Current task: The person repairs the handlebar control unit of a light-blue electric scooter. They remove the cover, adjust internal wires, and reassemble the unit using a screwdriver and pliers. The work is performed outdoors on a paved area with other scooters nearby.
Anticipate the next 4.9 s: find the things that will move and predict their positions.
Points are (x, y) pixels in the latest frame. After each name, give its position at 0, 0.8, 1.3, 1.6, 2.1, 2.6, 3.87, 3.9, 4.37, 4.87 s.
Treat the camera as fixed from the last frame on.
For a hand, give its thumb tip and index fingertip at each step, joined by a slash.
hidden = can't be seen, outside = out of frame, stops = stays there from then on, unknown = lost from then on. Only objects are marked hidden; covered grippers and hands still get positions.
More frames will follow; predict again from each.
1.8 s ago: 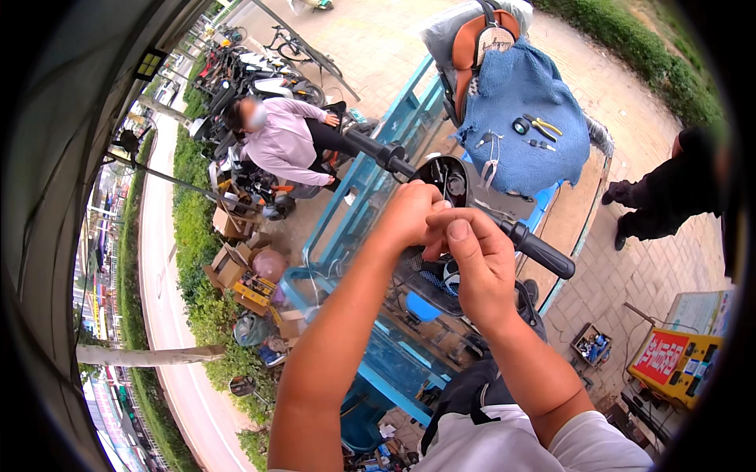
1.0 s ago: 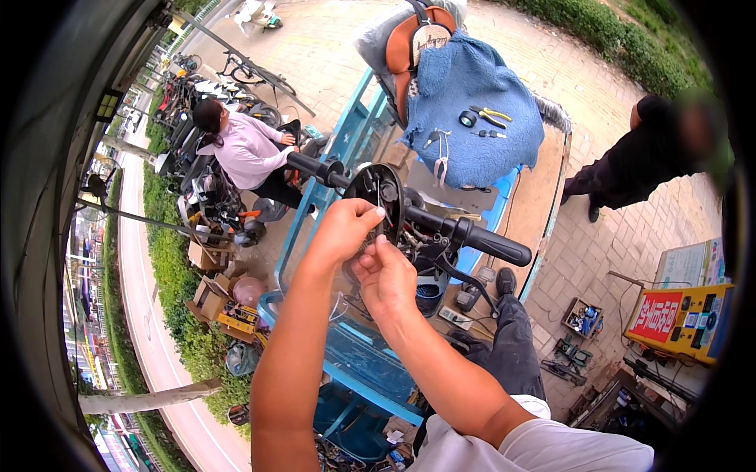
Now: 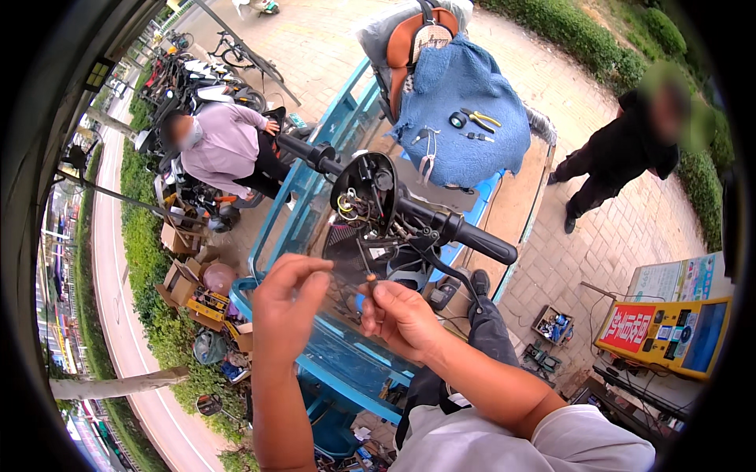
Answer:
small screwdriver with black and orange handle: (371, 278) (527, 156) (474, 126) (463, 125) (424, 233) (413, 245) (424, 144) (423, 143) (418, 142) (389, 172)
black oval display cover of the control unit: (376, 253) (376, 253) (376, 253) (376, 253) (376, 253) (369, 253) (354, 200) (354, 200) (356, 202) (336, 231)
scooter headlight with clear lens: hidden hidden hidden (350, 238) (377, 244) (368, 246) hidden hidden hidden (346, 238)
left hand: (320, 277)/(321, 269) (288, 357)/(296, 348) (289, 390)/(297, 379) (321, 367)/(331, 353) (373, 251)/(364, 247) (409, 256)/(371, 227) (363, 213)/(349, 195) (360, 214)/(345, 198) (375, 233)/(363, 214) (368, 240)/(338, 213)
right hand: (382, 287)/(361, 290) (533, 159)/(520, 163) (478, 125)/(470, 136) (466, 137)/(456, 133) (424, 241)/(419, 227) (409, 250)/(414, 242) (401, 159)/(407, 171) (399, 160)/(406, 171) (397, 163)/(406, 171) (378, 203)/(383, 197)

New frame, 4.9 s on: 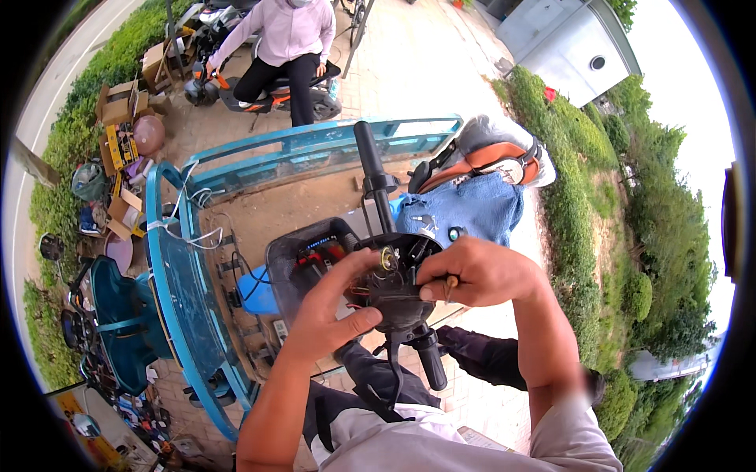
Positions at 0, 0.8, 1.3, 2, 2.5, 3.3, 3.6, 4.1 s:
small screwdriver with black and orange handle: (451, 282) (412, 244) (446, 258) (431, 257) (430, 261) (427, 268) (437, 265) (443, 298)
black oval display cover of the control unit: (399, 307) (375, 256) (401, 275) (388, 271) (377, 270) (388, 276) (398, 272) (409, 291)
scooter headlight with clear lens: (358, 287) (342, 283) (345, 270) (363, 278) (362, 285) (361, 296) (359, 286) (335, 294)
left hand: (378, 307)/(361, 251) (320, 249)/(336, 237) (342, 280)/(325, 244) (363, 267)/(373, 262) (384, 255)/(375, 238) (383, 316)/(343, 269) (381, 321)/(339, 252) (355, 327)/(321, 253)
right hand: (423, 295)/(424, 290) (389, 292)/(409, 235) (435, 294)/(423, 236) (430, 289)/(413, 235) (399, 303)/(392, 228) (418, 303)/(405, 238) (426, 302)/(415, 232) (423, 320)/(423, 258)

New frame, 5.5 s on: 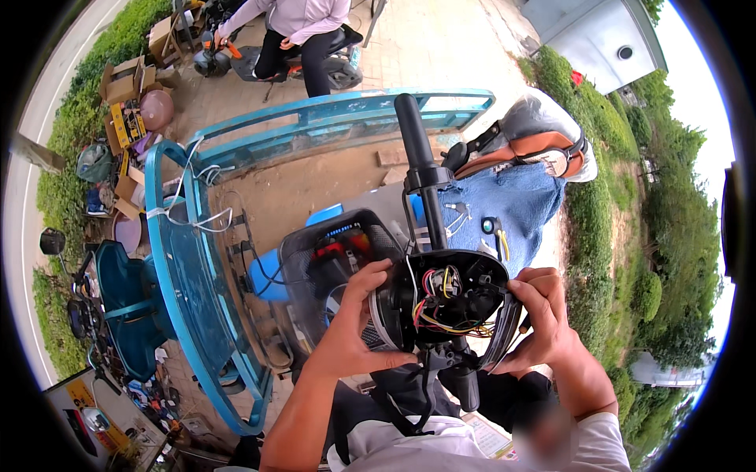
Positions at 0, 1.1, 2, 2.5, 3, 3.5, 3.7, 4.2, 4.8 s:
small screwdriver with black and orange handle: (522, 328) (520, 304) (530, 256) (534, 269) (539, 283) (514, 303) hidden hidden hidden
black oval display cover of the control unit: (503, 328) (493, 308) (511, 256) (518, 250) (520, 275) (486, 309) (466, 366) (473, 371) (488, 360)
scooter headlight with clear lens: (384, 316) (369, 308) (392, 298) (402, 295) (420, 289) (375, 299) (366, 303) (373, 307) (373, 310)
left hand: (411, 363)/(388, 275) (400, 366)/(367, 253) (421, 337)/(380, 248) (401, 337)/(392, 257) (421, 300)/(416, 267) (397, 318)/(360, 263) (386, 324)/(361, 268) (408, 333)/(356, 277) (407, 337)/(353, 275)
right hand: (477, 355)/(510, 282) (476, 353)/(501, 252) (491, 311)/(508, 205) (504, 312)/(520, 197) (496, 335)/(519, 223) (479, 356)/(493, 254) (475, 373)/(478, 317) (471, 370)/(453, 351) (484, 378)/(479, 323)

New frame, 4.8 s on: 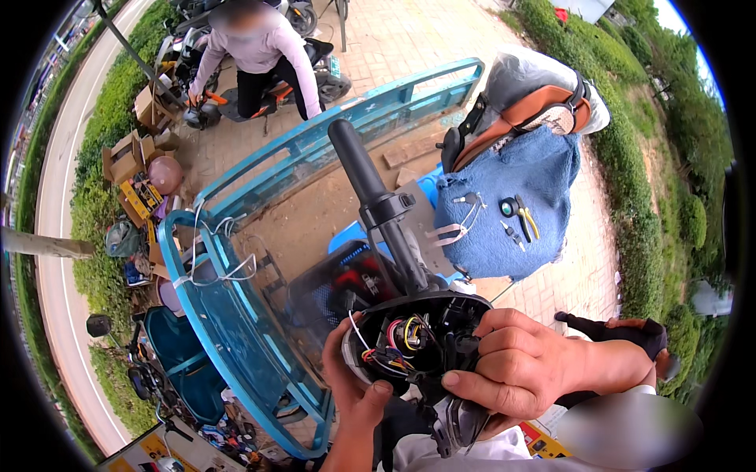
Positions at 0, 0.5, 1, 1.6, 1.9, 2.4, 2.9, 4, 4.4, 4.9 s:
small screwdriver with black and orange handle: hidden (472, 341) (467, 347) (465, 352) (456, 364) (489, 369) (446, 356) (436, 330) (470, 326) hidden
black oval display cover of the control unit: (463, 413) (442, 356) (439, 365) (436, 364) (427, 359) (464, 364) (429, 340) (415, 336) (433, 333) (429, 318)
scooter headlight with clear lens: (358, 356) (355, 329) (346, 326) (367, 339) (374, 338) (394, 333) (389, 322) hidden hidden hidden
left hand: (387, 384)/(341, 320) (372, 354)/(351, 298) (349, 336)/(353, 297) (387, 375)/(340, 293) (409, 367)/(354, 295) (393, 319)/(392, 294) (424, 333)/(413, 313) (417, 362)/(383, 294) (424, 364)/(403, 305) (409, 371)/(391, 306)
right hand: (465, 427)/(447, 377) (451, 412)/(424, 302) (451, 411)/(438, 319) (461, 385)/(424, 319) (460, 379)/(418, 327) (474, 383)/(459, 328) (455, 378)/(418, 315) (450, 354)/(420, 303) (464, 363)/(437, 288) (468, 364)/(460, 350)

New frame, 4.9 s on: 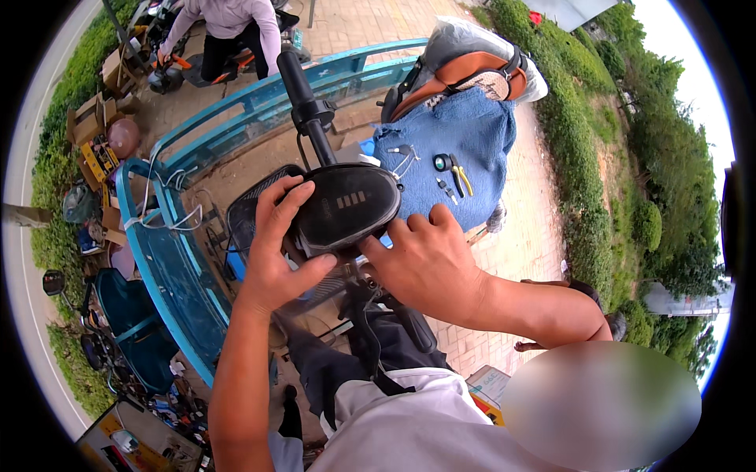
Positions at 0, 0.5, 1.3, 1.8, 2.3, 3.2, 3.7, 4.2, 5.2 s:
small screwdriver with black and orange handle: hidden hidden (376, 209) (430, 192) (406, 222) (421, 226) (426, 234) (418, 193) (429, 218)
black oval display cover of the control unit: (345, 208) (345, 209) (334, 217) (344, 217) (334, 227) (348, 230) (330, 226) (299, 234) (356, 214)
left hand: (327, 265)/(310, 187) (321, 264)/(311, 196) (322, 261)/(308, 201) (332, 227)/(303, 182) (349, 263)/(317, 197) (361, 255)/(335, 192) (341, 259)/(308, 194) (307, 270)/(263, 200) (369, 247)/(342, 187)
right hand: (386, 264)/(377, 247) (391, 291)/(386, 244) (376, 235)/(352, 178) (391, 225)/(399, 163) (373, 235)/(358, 214) (385, 234)/(375, 222) (407, 227)/(404, 225) (417, 191)/(417, 192) (409, 205)/(404, 189)

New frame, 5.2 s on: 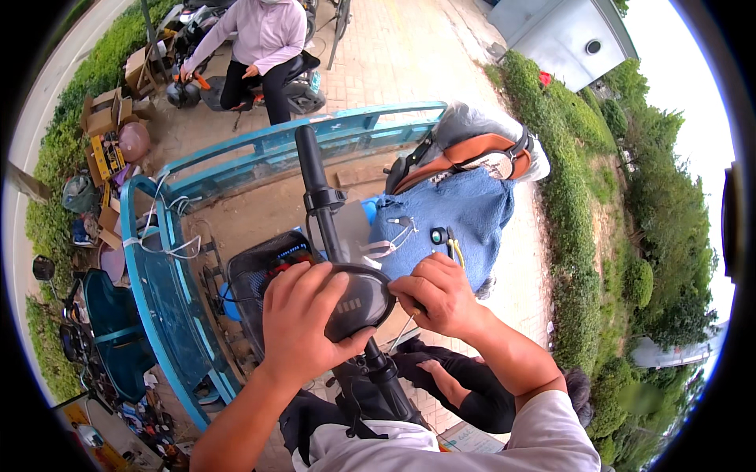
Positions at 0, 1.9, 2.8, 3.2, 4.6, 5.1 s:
small screwdriver with black and orange handle: (417, 310) (447, 276) (430, 276) (410, 284) hidden hidden
black oval display cover of the control unit: (352, 302) (348, 298) (350, 297) (351, 296) (367, 278) (378, 225)
left hand: (360, 329)/(342, 280) (355, 324)/(338, 276) (357, 323)/(339, 276) (358, 322)/(339, 275) (377, 301)/(350, 256) (391, 262)/(369, 223)
right hand: (400, 295)/(398, 284) (452, 277)/(428, 266) (421, 279)/(412, 272) (392, 298)/(397, 277) (396, 281)/(364, 265) unknown

